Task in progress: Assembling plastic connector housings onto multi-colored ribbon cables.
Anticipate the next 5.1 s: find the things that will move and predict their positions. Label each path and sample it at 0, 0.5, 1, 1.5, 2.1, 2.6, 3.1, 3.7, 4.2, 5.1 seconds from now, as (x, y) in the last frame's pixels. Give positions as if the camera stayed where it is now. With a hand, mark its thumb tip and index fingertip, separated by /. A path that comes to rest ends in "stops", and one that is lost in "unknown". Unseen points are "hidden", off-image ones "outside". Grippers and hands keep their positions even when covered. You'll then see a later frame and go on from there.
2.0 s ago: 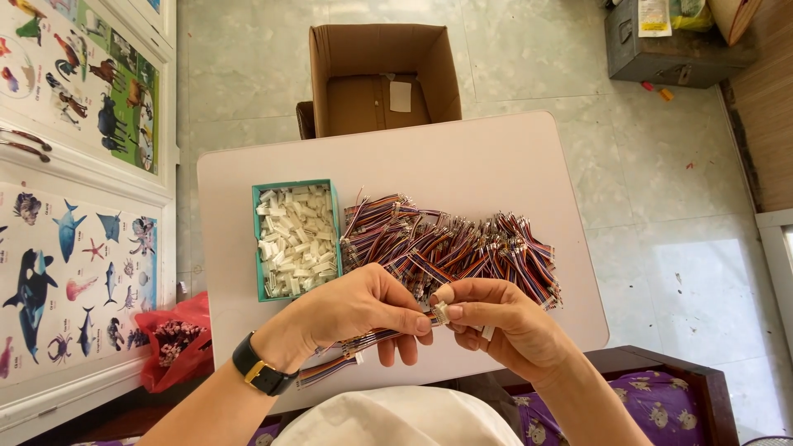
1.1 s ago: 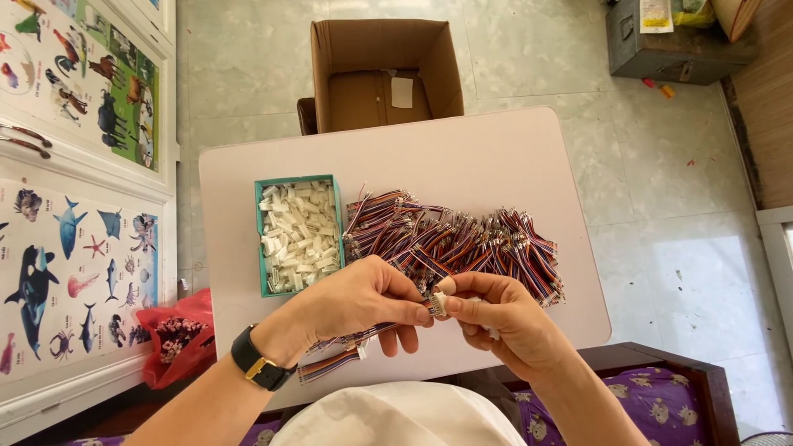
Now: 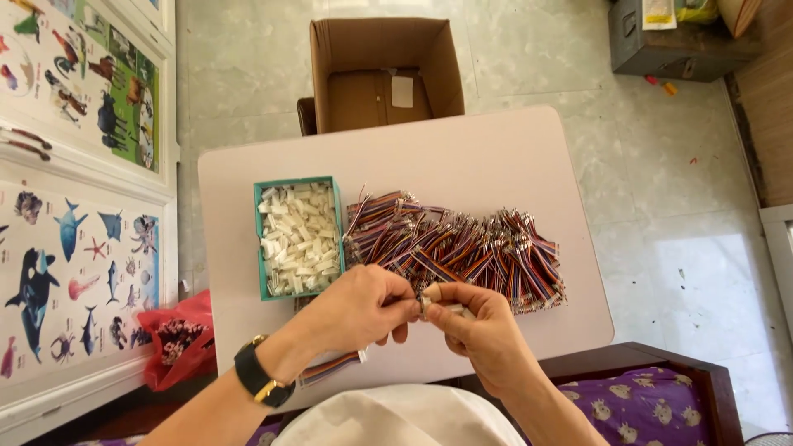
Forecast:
multi-colored ribbon cable: (414, 306) (409, 300) (415, 289) (368, 301) (309, 316) (309, 316) hidden hidden hidden hidden
white plastic connector housing: (425, 304) (421, 299) (429, 288) (389, 300) (340, 316) hidden hidden hidden hidden hidden
multi-colored ribbon cable: (432, 264) (432, 264) (432, 264) (434, 264) (459, 271) (435, 268) (426, 273) (414, 289) (420, 322) (417, 299)
left hand: (415, 314)/(408, 333) (408, 310)/(405, 328) (411, 297)/(410, 298) (364, 315)/(361, 304) (450, 294)/(449, 298) (444, 280)/(458, 278) (434, 286)/(453, 282) (411, 254)/(431, 250) (440, 303)/(450, 307) (420, 266)/(436, 264)
right hand: (429, 312)/(425, 303) (430, 307)/(425, 296) (434, 292)/(429, 284) (452, 292)/(471, 273) (464, 307)/(469, 326) (437, 312)/(425, 322) (436, 312)/(424, 319) (422, 330)/(407, 334) (447, 264)/(429, 266) (414, 341)/(408, 353)

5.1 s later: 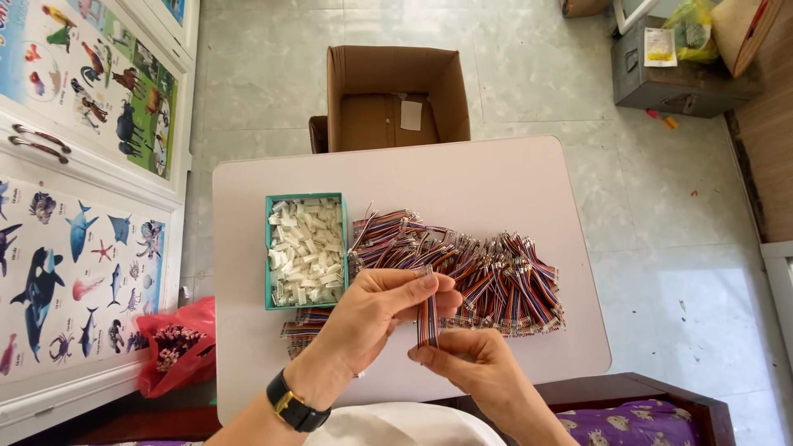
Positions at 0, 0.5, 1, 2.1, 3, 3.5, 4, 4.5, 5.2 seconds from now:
multi-colored ribbon cable: (428, 315) (425, 342) (431, 306) (399, 333) (391, 354) (390, 348) (391, 343) (389, 345) (397, 333)
white plastic connector housing: hidden hidden hidden (436, 291) (439, 323) (449, 329) (450, 326) (448, 319) (449, 310)
left hand: (431, 282)/(446, 281) (449, 314)/(462, 312) (450, 311)/(456, 320) (431, 306)/(444, 311) (438, 340)/(448, 345) (437, 338)/(436, 354) (437, 337)/(438, 352) (441, 337)/(437, 348) (444, 314)/(440, 328)
right hand: (420, 355)/(414, 367) (467, 288)/(450, 294) (455, 285)/(444, 285) (459, 300)/(435, 280) (450, 330)/(434, 319) (463, 327)/(446, 315) (464, 327)/(446, 315) (462, 320)/(449, 312) (459, 317)/(452, 306)

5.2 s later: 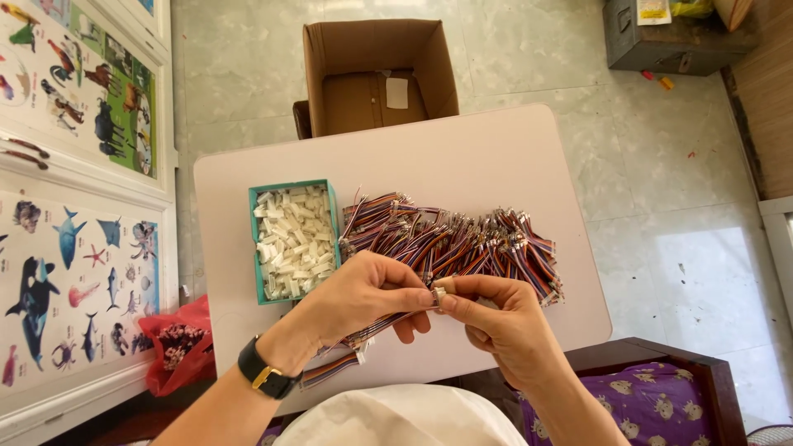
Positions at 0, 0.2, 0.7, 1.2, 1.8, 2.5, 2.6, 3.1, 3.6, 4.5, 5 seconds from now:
multi-colored ribbon cable: (387, 321) (396, 319) (397, 313) (408, 296) (359, 307) (308, 318) stops
white plastic connector housing: (439, 295) (440, 295) (436, 293) (426, 297) (384, 307) (337, 319) stops
multi-colored ribbon cable: hidden hidden hidden hidden (524, 272) (527, 275) (528, 275) (543, 278) (517, 268) (434, 278) (436, 323)
left hand: (431, 300)/(428, 314) (425, 292)/(425, 315) (425, 299)/(422, 319) (412, 305)/(407, 323) (376, 311)/(377, 300) (464, 323)/(464, 323) (475, 321)/(473, 324) (519, 302)/(514, 277) (510, 304)/(530, 285) (433, 262)/(447, 255) (462, 298)/(469, 304)
right hand: (448, 301)/(441, 291) (450, 299)/(438, 289) (442, 301)/(437, 292) (429, 307)/(424, 296) (541, 300)/(541, 293) (542, 311)/(541, 293) (547, 307)/(540, 308) (568, 304)/(562, 311) (536, 301)/(530, 301) (451, 316)/(452, 321) (474, 269)/(456, 266)

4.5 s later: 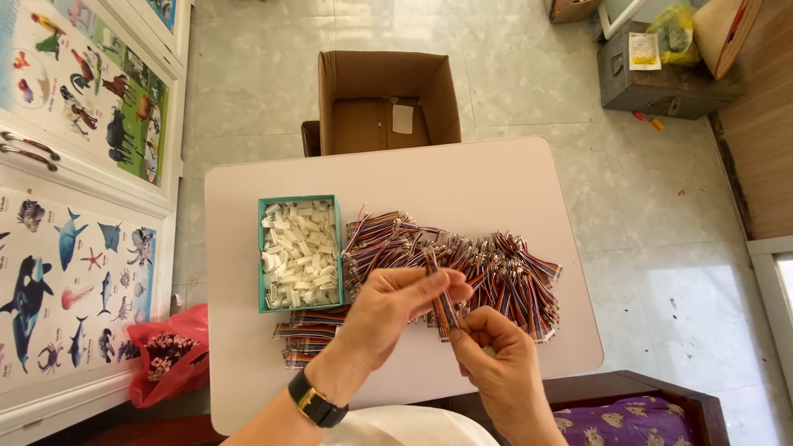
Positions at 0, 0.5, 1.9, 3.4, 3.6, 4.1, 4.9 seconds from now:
multi-colored ribbon cable: (441, 297) (445, 342) (408, 335) (386, 347) (386, 346) (388, 339) (409, 330)
white plastic connector housing: hidden hidden (450, 296) (447, 334) (446, 329) (442, 327) (448, 312)
left hand: (442, 281)/(456, 275) (470, 319)/(476, 325) (443, 309)/(452, 305) (435, 344)/(430, 354) (435, 342)/(428, 353) (431, 333)/(431, 344) (435, 306)/(434, 331)
right hand: (455, 336)/(456, 341) (482, 290)/(464, 287) (478, 285)/(455, 291) (462, 334)/(441, 322) (461, 329)/(440, 317) (454, 326)/(439, 313) (455, 317)/(445, 307)

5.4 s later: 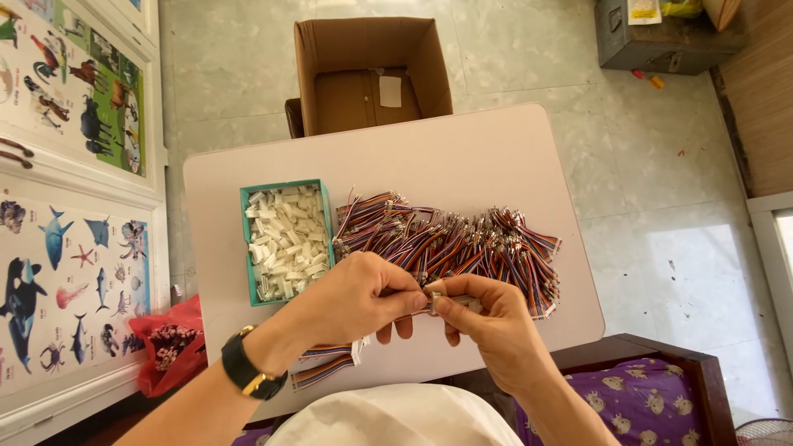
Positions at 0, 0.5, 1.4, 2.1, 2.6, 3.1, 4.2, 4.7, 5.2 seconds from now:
multi-colored ribbon cable: (403, 312) (409, 305) (409, 296) (401, 300) (354, 313) (307, 325) hidden hidden hidden
white plastic connector housing: (434, 299) (424, 309) (430, 296) (422, 299) (378, 312) (335, 325) hidden hidden hidden
multi-colored ribbon cable: hidden hidden hidden hidden (530, 288) (490, 281) (412, 306) (400, 348) (382, 332)
left hand: (420, 307)/(415, 328) (409, 317)/(403, 335) (415, 304)/(406, 324) (411, 306)/(407, 314) (366, 326)/(370, 314) (473, 304)/(486, 300) (407, 278)/(426, 282) (420, 320)/(429, 329) (412, 308)/(424, 302)
right hand: (436, 305)/(430, 295) (426, 319)/(419, 308) (433, 303)/(427, 292) (426, 304)/(420, 295) (530, 309)/(537, 333) (482, 320)/(465, 321) (425, 341)/(421, 354) (429, 287)/(408, 291) (437, 291)/(420, 296)

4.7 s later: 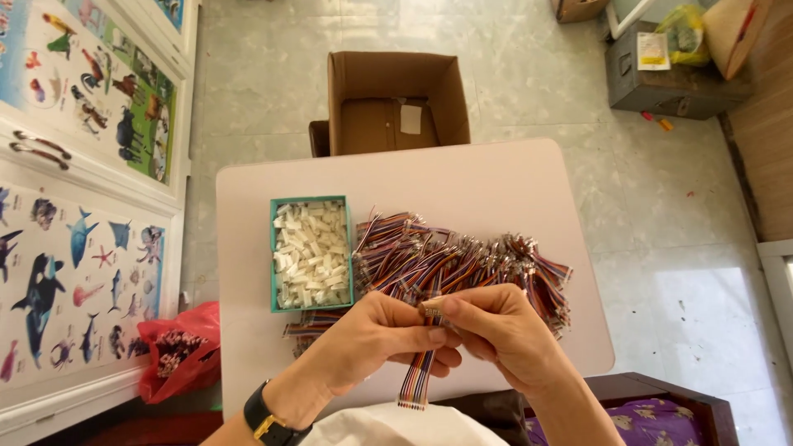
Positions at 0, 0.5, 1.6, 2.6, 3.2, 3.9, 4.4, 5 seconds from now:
multi-colored ribbon cable: (420, 363) (401, 347) (420, 353) (387, 352) (428, 330) (424, 333) (423, 324) (429, 317)
white plastic connector housing: hidden hidden (439, 338) (445, 333) (441, 329) (436, 334) (437, 319) (442, 315)
left hand: (442, 337)/(450, 347) (433, 325)/(444, 320) (439, 366)/(448, 369) (435, 350)/(429, 360) (434, 343)/(428, 355) (428, 340)/(421, 358) (422, 317)/(420, 319) (428, 325)/(428, 319)
right hand: (450, 306)/(429, 309) (456, 311)/(438, 315) (448, 341)/(436, 331) (457, 332)/(442, 322) (448, 335)/(441, 324) (442, 340)/(436, 326) (441, 326)/(435, 316) (447, 319)/(441, 311)

